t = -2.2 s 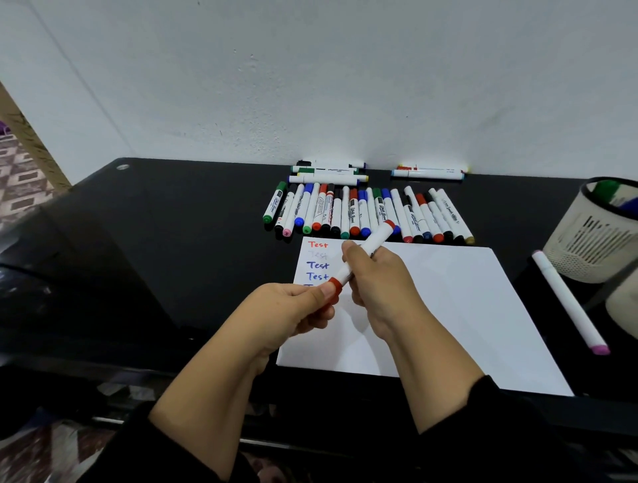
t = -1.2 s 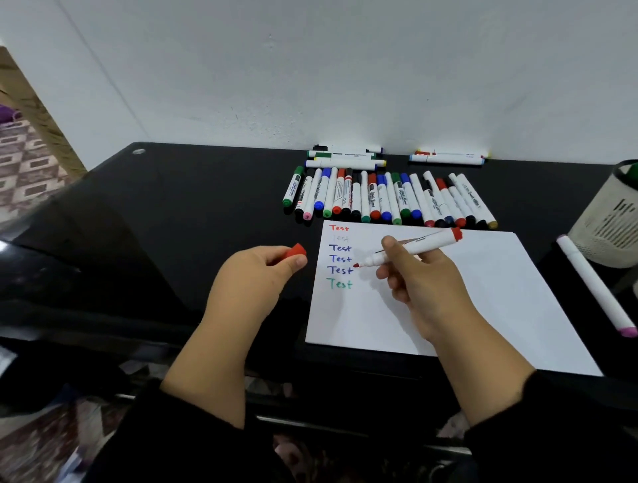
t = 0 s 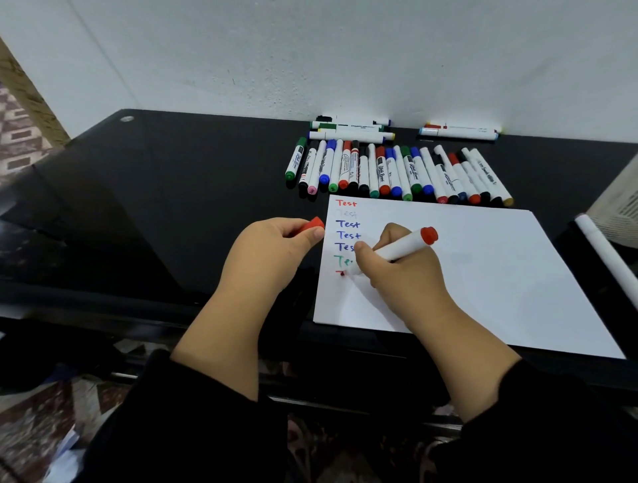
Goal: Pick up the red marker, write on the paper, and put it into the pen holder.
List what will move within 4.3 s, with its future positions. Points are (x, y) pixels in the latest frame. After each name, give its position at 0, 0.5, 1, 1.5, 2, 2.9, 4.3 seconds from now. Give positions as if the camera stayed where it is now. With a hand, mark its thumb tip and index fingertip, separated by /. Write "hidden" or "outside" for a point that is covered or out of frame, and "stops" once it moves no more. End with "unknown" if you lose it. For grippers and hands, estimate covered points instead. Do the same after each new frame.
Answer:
white marker with red ends: (393, 251) (401, 251) (405, 251) (413, 248) (454, 224) (423, 221) (415, 228)
wide red marker cap: (313, 225) (313, 224) (314, 224) (315, 226) (341, 239) (372, 235) (373, 227)
left hand: (319, 220)/(310, 213) (319, 218)/(311, 213) (319, 219)/(310, 213) (319, 221)/(311, 212) (350, 243)/(347, 225) (386, 241)/(384, 221) (388, 226)/(382, 209)
right hand: (359, 239)/(381, 258) (368, 240)/(392, 258) (376, 242)/(401, 259) (385, 238)/(409, 255) (415, 210)/(446, 225) (413, 204)/(422, 220) (417, 238)/(405, 213)

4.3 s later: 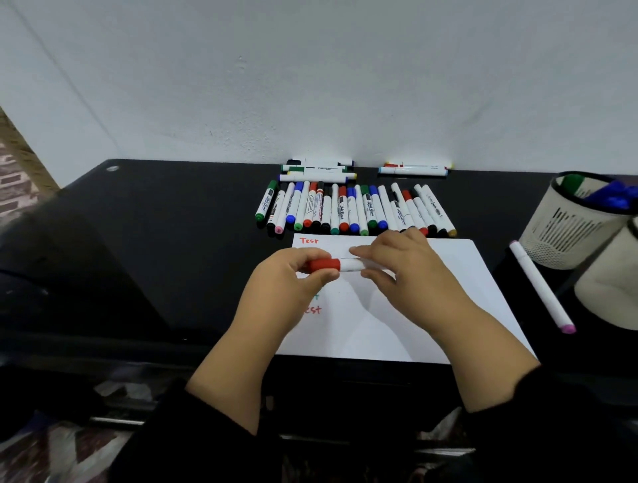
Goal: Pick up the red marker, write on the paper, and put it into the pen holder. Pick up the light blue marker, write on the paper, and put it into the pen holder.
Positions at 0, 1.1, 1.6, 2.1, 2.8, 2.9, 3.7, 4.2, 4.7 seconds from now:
white marker with red ends: (359, 264) (611, 174) (593, 173) (580, 187) stops
light blue marker: (413, 171) (413, 171) (413, 171) (413, 171) (413, 171) (413, 171) (413, 170) (410, 169) (404, 200)
wide red marker cap: (323, 265) (622, 154) (600, 154) (581, 184) stops
white cap with light blue end: hidden hidden hidden hidden hidden hidden (387, 168) (386, 167) (367, 202)
left hand: (334, 264)/(330, 248) (444, 266)/(417, 232) (444, 266)/(417, 232) (444, 265)/(419, 231) (438, 245)/(421, 224) (430, 233)/(415, 211) (382, 205)/(371, 179) (381, 204)/(370, 179) (368, 199)/(362, 189)
right hand: (363, 272)/(352, 251) (605, 166)/(608, 163) (587, 173)/(612, 143) (577, 182)/(588, 175) (527, 165)/(525, 163) (495, 168)/(496, 167) (413, 171)/(405, 164) (411, 164)/(403, 158) (399, 208)/(394, 195)

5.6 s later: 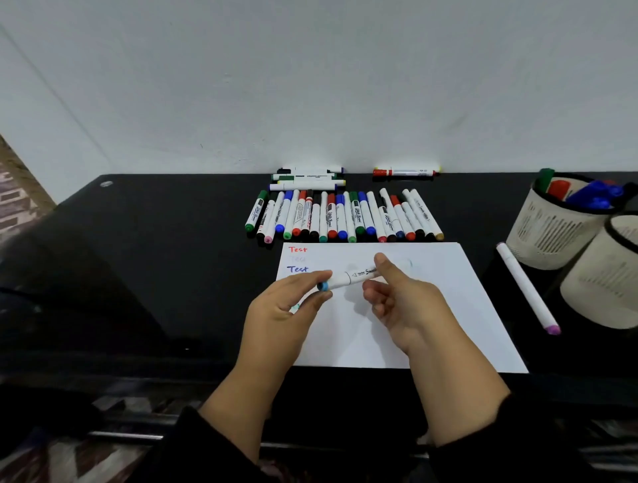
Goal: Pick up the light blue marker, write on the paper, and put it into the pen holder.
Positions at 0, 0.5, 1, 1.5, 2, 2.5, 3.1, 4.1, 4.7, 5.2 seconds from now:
light blue marker: (365, 274) (359, 267) (350, 271) (331, 268) (376, 265) (348, 277) (342, 301) (346, 303) (348, 302) (355, 300)
white cap with light blue end: (333, 283) (316, 286) (311, 293) (292, 291) (269, 291) (257, 284) (260, 293) stops
left hand: (330, 291)/(333, 267) (320, 285)/(316, 262) (312, 291)/(310, 273) (288, 289)/(295, 277) (267, 289)/(274, 276) (253, 281)/(258, 268) (257, 290)/(263, 281) (258, 288)/(263, 278) (259, 288)/(264, 278) (260, 290)/(267, 281)
right hand: (371, 254)/(370, 272) (357, 257)/(350, 269) (332, 258)/(333, 276) (313, 256)/(314, 272) (355, 249)/(350, 265) (329, 262)/(321, 283) (310, 289)/(323, 311) (310, 292)/(326, 313) (313, 293)/(330, 313) (325, 291)/(338, 309)

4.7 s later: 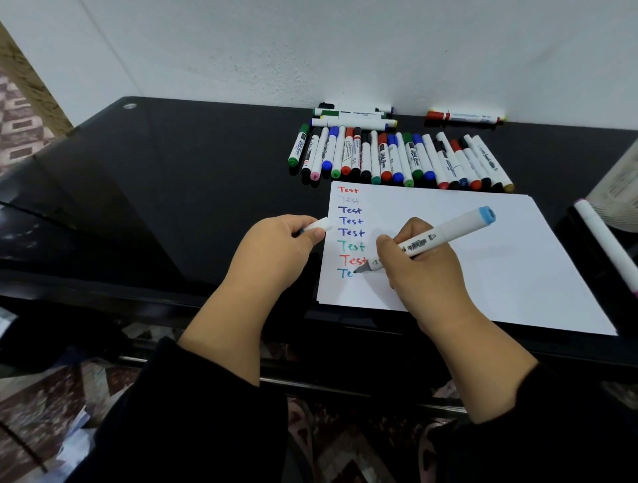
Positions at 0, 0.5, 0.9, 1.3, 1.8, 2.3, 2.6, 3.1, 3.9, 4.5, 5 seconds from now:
light blue marker: (428, 241) (437, 239) (442, 237) (467, 220) (439, 216) (437, 209) (398, 199) (464, 192) outside outside outside
white cap with light blue end: (318, 226) (321, 227) (326, 231) (355, 238) (372, 233) (373, 223) (352, 215) (434, 194) outside outside outside
left hand: (317, 221)/(320, 212) (318, 223)/(323, 215) (324, 227)/(329, 218) (359, 238)/(363, 225) (375, 235)/(384, 223) (370, 221)/(380, 207) (354, 213)/(354, 200) (440, 193)/(421, 165) (497, 225)/(468, 184) stops
right hand: (380, 230)/(400, 253) (392, 230)/(412, 249) (396, 231)/(415, 248) (417, 204)/(445, 222) (394, 202)/(423, 224) (402, 189)/(405, 212) (446, 192)/(472, 176) (459, 201)/(462, 186) outside outside outside

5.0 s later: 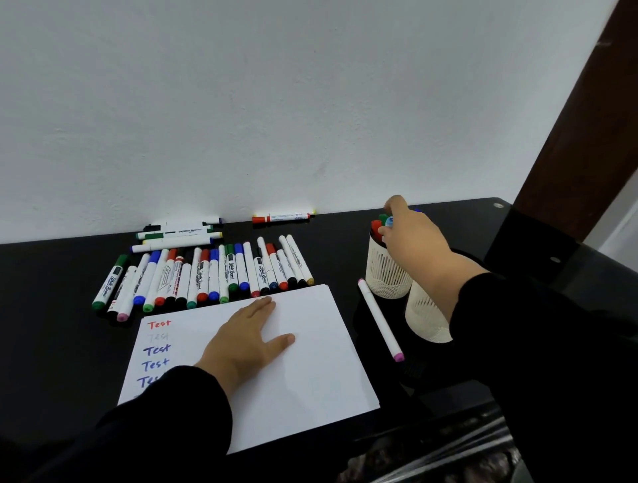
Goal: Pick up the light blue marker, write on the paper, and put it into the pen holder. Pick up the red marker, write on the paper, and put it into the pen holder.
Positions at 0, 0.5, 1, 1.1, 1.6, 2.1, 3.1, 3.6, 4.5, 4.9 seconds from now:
red marker with printed barrel: (280, 217) (280, 217) (280, 217) (280, 217) (281, 224) (259, 231) (196, 358) (195, 366) (226, 339) (212, 358)
slim red marker cap: (259, 219) (259, 219) (259, 219) (259, 219) (263, 227) (240, 223) (145, 380) (149, 394) (81, 401) (94, 398)
left hand: (292, 327)/(272, 292) (288, 302)/(269, 270) (255, 260)/(240, 231) (254, 259)/(242, 231) (253, 261)/(242, 234) (242, 257)/(225, 239) (133, 382)/(143, 379) (145, 390)/(144, 391) (77, 406)/(78, 398) (85, 402)/(91, 386)
right hand: (387, 229)/(388, 210) (343, 208)/(352, 202) (276, 218)/(276, 208) (276, 220)/(273, 208) (284, 220)/(278, 216) (263, 236)/(256, 222) (207, 335)/(228, 327) (172, 354)/(172, 372) (193, 326)/(194, 341) (181, 347)/(185, 364)

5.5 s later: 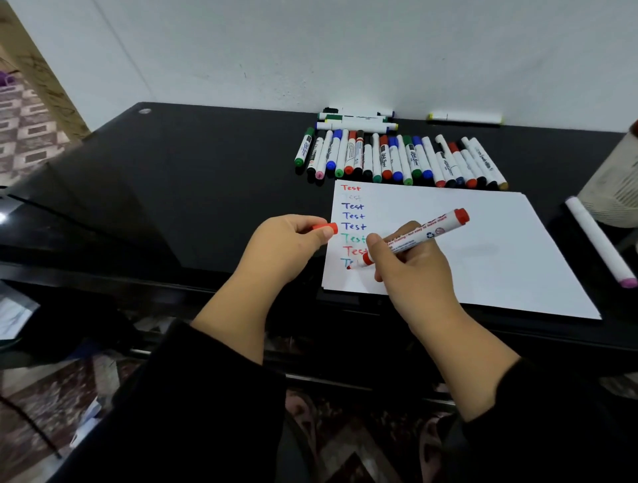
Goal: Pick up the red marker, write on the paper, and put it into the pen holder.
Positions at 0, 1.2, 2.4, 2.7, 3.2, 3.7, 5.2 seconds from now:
red marker with printed barrel: (411, 239) (408, 240) (422, 233) (458, 214) (431, 214) (429, 214) outside
slim red marker cap: (325, 229) (326, 229) (328, 232) (345, 231) (364, 228) (370, 227) outside
left hand: (330, 223)/(330, 219) (330, 223)/(330, 219) (336, 228)/(336, 223) (348, 231)/(357, 226) (365, 227)/(377, 222) (373, 225)/(382, 217) (500, 193)/(475, 168)
right hand: (370, 229)/(378, 242) (365, 232)/(377, 246) (386, 231)/(393, 242) (420, 198)/(427, 220) (398, 198)/(400, 217) (393, 202)/(410, 223) outside

